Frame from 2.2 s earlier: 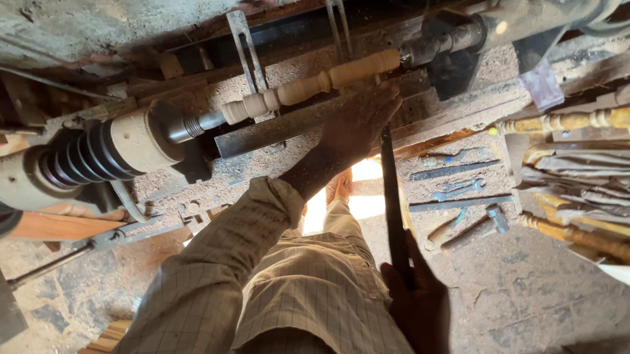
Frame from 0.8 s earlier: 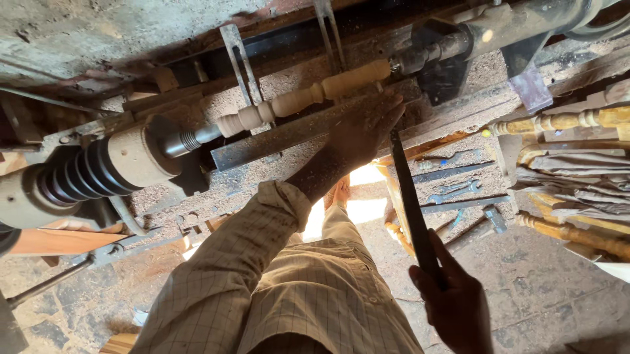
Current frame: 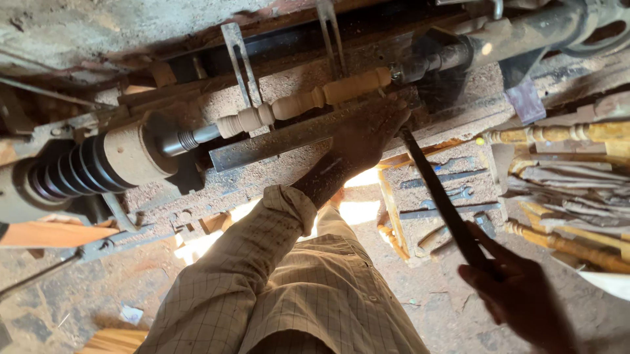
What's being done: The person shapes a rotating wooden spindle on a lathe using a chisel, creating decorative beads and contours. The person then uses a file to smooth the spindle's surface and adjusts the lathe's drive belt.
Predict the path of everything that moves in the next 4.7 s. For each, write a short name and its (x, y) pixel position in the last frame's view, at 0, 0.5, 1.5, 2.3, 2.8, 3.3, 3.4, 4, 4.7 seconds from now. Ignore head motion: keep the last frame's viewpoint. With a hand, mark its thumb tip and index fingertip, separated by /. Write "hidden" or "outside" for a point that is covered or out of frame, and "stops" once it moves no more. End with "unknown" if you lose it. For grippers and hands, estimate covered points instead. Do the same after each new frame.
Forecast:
long narrow dark chisel: (439, 197) (469, 152) (398, 206) (419, 187) (380, 207) (402, 211) (412, 207) (446, 182) (388, 212)
left hand: (393, 124)/(406, 109) (388, 118)/(399, 104) (378, 135)/(383, 123) (370, 126)/(377, 116) (367, 134)/(381, 118) (373, 133)/(387, 119) (374, 132)/(388, 118) (382, 122)/(393, 109) (383, 130)/(393, 115)
right hand: (461, 272)/(468, 232) (528, 209)/(512, 178) (406, 283)/(425, 243) (462, 262)/(464, 225) (375, 285)/(402, 252) (405, 289)/(424, 248) (425, 287)/(440, 245) (489, 252)/(484, 214) (377, 281)/(407, 250)

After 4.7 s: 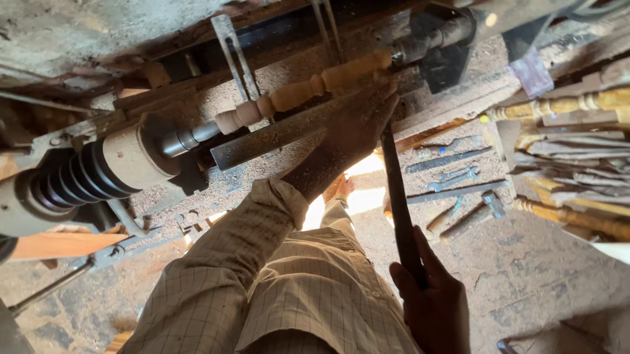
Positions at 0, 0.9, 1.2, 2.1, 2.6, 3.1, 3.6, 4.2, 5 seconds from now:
long narrow dark chisel: (398, 195) (470, 151) (453, 164) (403, 190) (428, 182) (467, 139) (421, 175) (422, 176) (406, 181)
left hand: (386, 112)/(396, 95) (391, 104)/(400, 86) (382, 107)/(398, 88) (386, 112)/(402, 93) (389, 109)/(405, 89) (393, 108)/(398, 89) (382, 109)/(399, 92) (373, 116)/(381, 106) (363, 120)/(374, 106)
right hand: (391, 265)/(419, 231) (544, 217)/(518, 178) (498, 233)/(495, 199) (397, 263)/(425, 232) (442, 260)/(456, 217) (527, 190)/(511, 162) (444, 256)/(455, 217) (464, 256)/(466, 212) (440, 258)/(448, 220)

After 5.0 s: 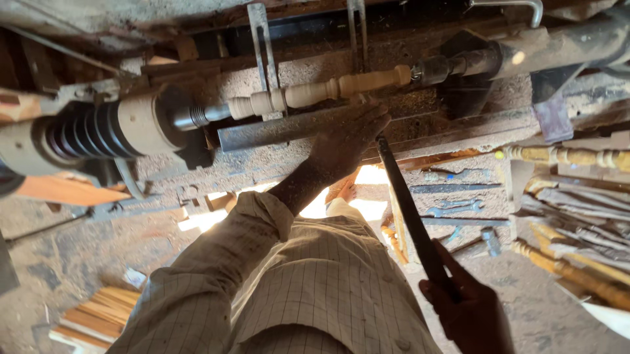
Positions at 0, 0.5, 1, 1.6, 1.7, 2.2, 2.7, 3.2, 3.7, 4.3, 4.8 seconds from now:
long narrow dark chisel: (404, 199) (372, 209) (431, 201) (452, 192) (434, 196) (413, 207) (453, 190) (470, 162) (411, 202) (434, 203) (466, 174)
left hand: (375, 130)/(387, 119) (379, 130)/(398, 114) (384, 130)/(401, 115) (402, 125)/(416, 113) (400, 130)/(414, 117) (400, 141)/(410, 125) (402, 131)/(410, 116) (392, 116)/(401, 105) (385, 134)/(401, 119) (388, 136)/(401, 119) (391, 126)/(398, 113)
right hand: (421, 281)/(438, 246) (347, 281)/(385, 254) (455, 286)/(468, 245) (495, 279)/(503, 246) (457, 291)/(473, 252) (407, 300)/(438, 261) (496, 286)/(500, 240) (526, 223)/(517, 188) (418, 295)/(441, 257) (459, 294)/(474, 251) (530, 241)/(519, 205)

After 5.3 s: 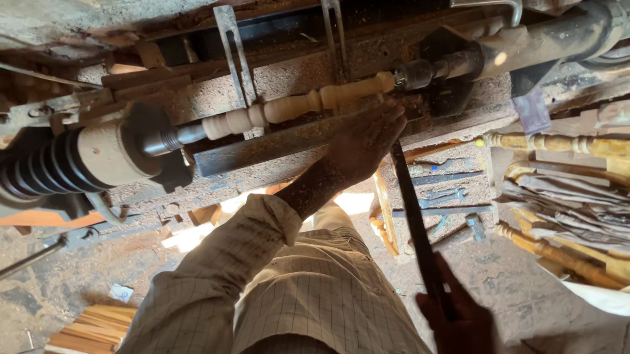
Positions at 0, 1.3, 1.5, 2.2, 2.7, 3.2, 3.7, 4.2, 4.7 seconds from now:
long narrow dark chisel: (412, 206) (464, 182) (469, 165) (392, 221) (436, 200) (415, 215) (395, 215) (448, 191) (394, 219)
left hand: (390, 134)/(404, 118) (389, 123)/(400, 112) (381, 120)/(392, 110) (377, 136)/(389, 125) (373, 134)/(386, 122) (378, 137)/(391, 120) (380, 143)/(397, 125) (375, 139)/(385, 121) (383, 138)/(399, 119)
right hand: (420, 297)/(442, 258) (516, 254)/(507, 214) (525, 223)/(512, 186) (390, 298)/(416, 259) (480, 272)/(479, 233) (430, 295)/(443, 259) (403, 302)/(428, 258) (505, 259)/(500, 219) (401, 292)/(424, 256)

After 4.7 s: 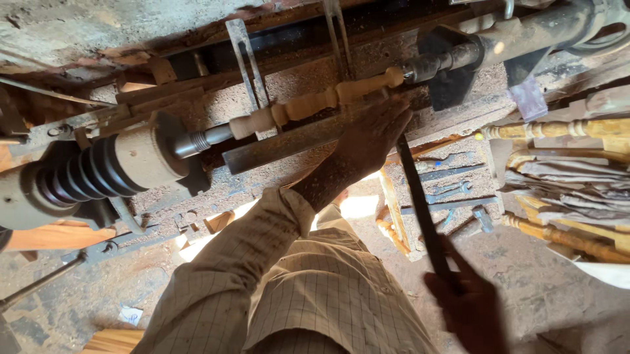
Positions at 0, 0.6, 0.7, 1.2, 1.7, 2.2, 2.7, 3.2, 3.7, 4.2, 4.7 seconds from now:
long narrow dark chisel: (418, 197) (417, 217) (431, 210) (464, 179) (474, 247) (475, 191) (443, 191) stops
wide flat chisel with blue band: (437, 163) (437, 163) (437, 163) (437, 163) (437, 163) (436, 164) (436, 165) (459, 185) (338, 204) (305, 213) (307, 211)
left hand: (394, 130)/(408, 110) (380, 133)/(393, 118) (377, 132)/(392, 117) (370, 139)/(378, 117) (326, 229)/(324, 210) (304, 229)/(298, 210) (275, 272)/(264, 265) (274, 272)/(260, 264) (315, 202)/(310, 177) (289, 188)/(290, 163) (284, 177)/(291, 161)
right hand: (426, 274)/(443, 239) (440, 277)/(450, 235) (459, 269)/(465, 227) (490, 217)/(480, 186) (440, 279)/(443, 285) (429, 191)/(424, 199) (428, 142)/(428, 146) (441, 200)/(450, 189) (348, 234)/(345, 193) (300, 258)/(312, 199) (307, 254)/(314, 199)

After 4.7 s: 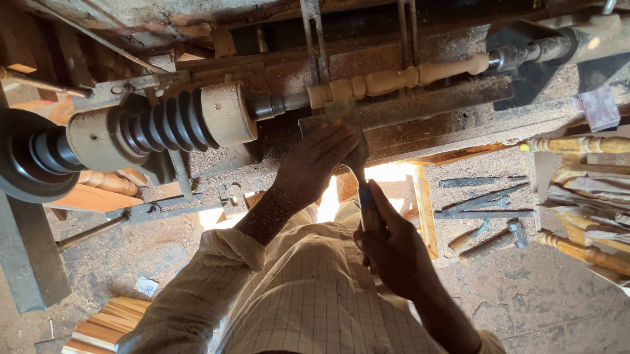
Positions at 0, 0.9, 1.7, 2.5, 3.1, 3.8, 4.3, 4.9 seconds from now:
wide flat chisel with blue band: (364, 193) (409, 168) (368, 188) (364, 188) (398, 175) (390, 182) (407, 168) (420, 158)
left hand: (341, 156)/(354, 139) (371, 153)/(372, 130) (351, 163)/(354, 134) (346, 155)/(352, 132) (360, 149)/(363, 129) (360, 155)/(366, 133) (365, 146)/(372, 125) (377, 144)/(377, 121)
right hand: (362, 236)/(372, 182) (429, 207)/(408, 157) (375, 235)/(376, 174) (366, 238)/(372, 175) (420, 218)/(397, 166) (415, 231)/(401, 175) (432, 210)/(409, 162) (449, 197)/(419, 151)

